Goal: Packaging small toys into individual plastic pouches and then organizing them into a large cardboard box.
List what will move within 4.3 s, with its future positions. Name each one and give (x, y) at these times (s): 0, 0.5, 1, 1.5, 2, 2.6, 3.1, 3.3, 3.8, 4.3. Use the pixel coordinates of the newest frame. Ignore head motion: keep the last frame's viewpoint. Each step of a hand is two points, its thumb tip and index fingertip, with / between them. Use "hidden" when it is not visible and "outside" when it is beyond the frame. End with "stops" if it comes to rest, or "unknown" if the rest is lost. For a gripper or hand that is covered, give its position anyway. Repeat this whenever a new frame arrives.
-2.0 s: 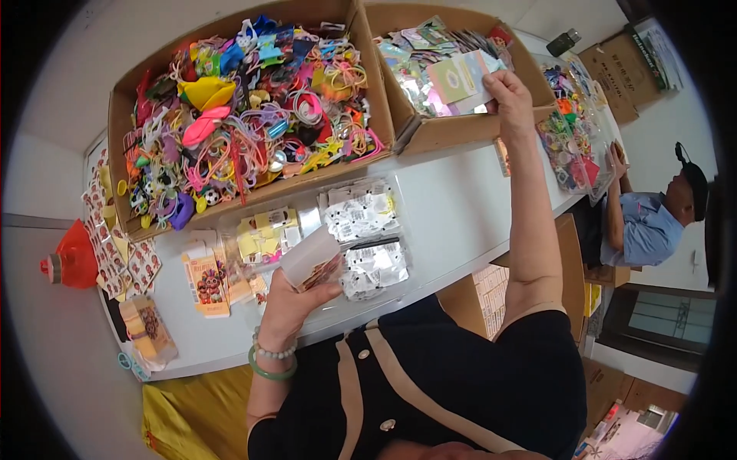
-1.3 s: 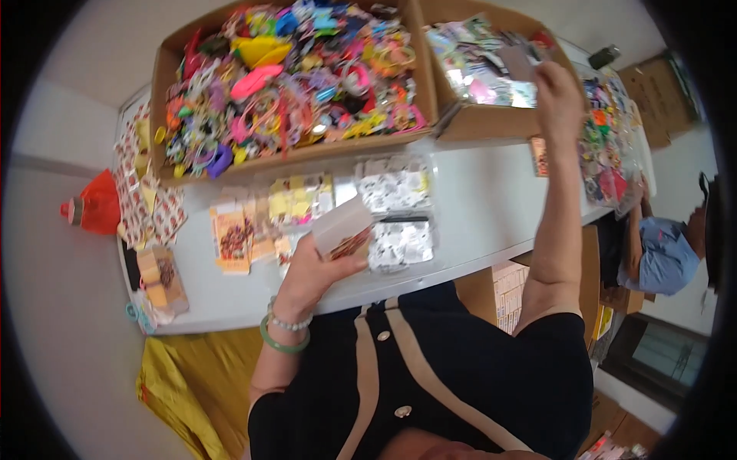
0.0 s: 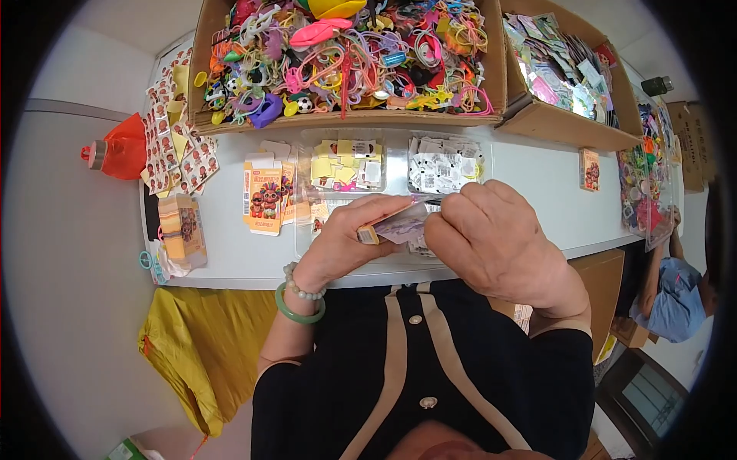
small orange printed toy carton: (386, 223) (376, 224) (373, 230) (376, 232) (378, 212) (361, 199) (357, 199) (363, 199) (379, 198) (382, 208)
purple illustrated card: (403, 227) (390, 228) (389, 237) (384, 231) (377, 213) (356, 192) (353, 193) (361, 193) (379, 192) hidden
yellow-green looped plastic toy: hidden hidden hidden hidden hidden hidden (453, 70) (466, 67) (451, 109) (376, 211)
left hand: (399, 251)/(410, 202) (389, 258)/(403, 210) (385, 261)/(402, 212) (389, 268)/(405, 215) (393, 240)/(398, 204) (372, 217)/(374, 185) (370, 220)/(370, 188) unknown
right hand: (454, 240)/(447, 228) (438, 256)/(427, 244) (436, 264)/(432, 251) (427, 259)/(415, 240) (421, 236)/(401, 207) (456, 93)/(457, 88) (464, 68)/(468, 70) (488, 51)/(479, 53) (459, 88)/(455, 85) (409, 207)/(393, 196)

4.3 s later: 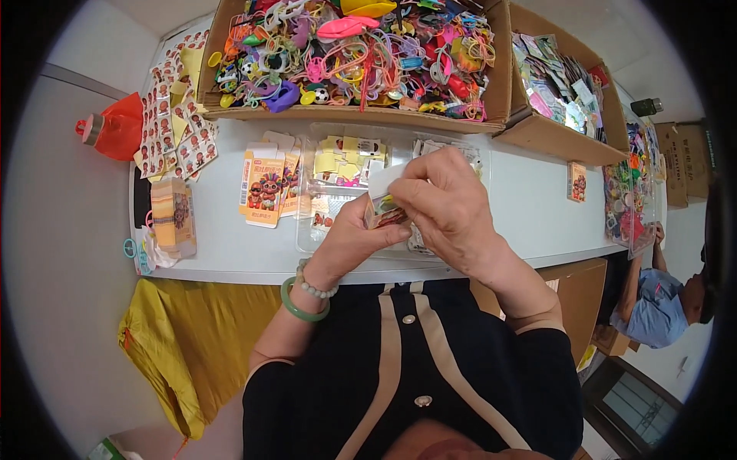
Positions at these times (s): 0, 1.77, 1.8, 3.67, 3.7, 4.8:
small orange printed toy carton: (387, 205) (422, 299) (423, 299) (419, 296) (420, 297) (427, 295)
left hand: (406, 233)/(406, 204) (406, 272)/(423, 265) (406, 274)/(423, 266) (406, 292)/(415, 274) (408, 293)/(417, 275) (434, 313)/(445, 289)
right hand: (418, 203)/(405, 191) (439, 287)/(429, 273) (437, 288)/(428, 274) (441, 284)/(434, 273) (442, 284)/(435, 274) (446, 281)/(452, 281)

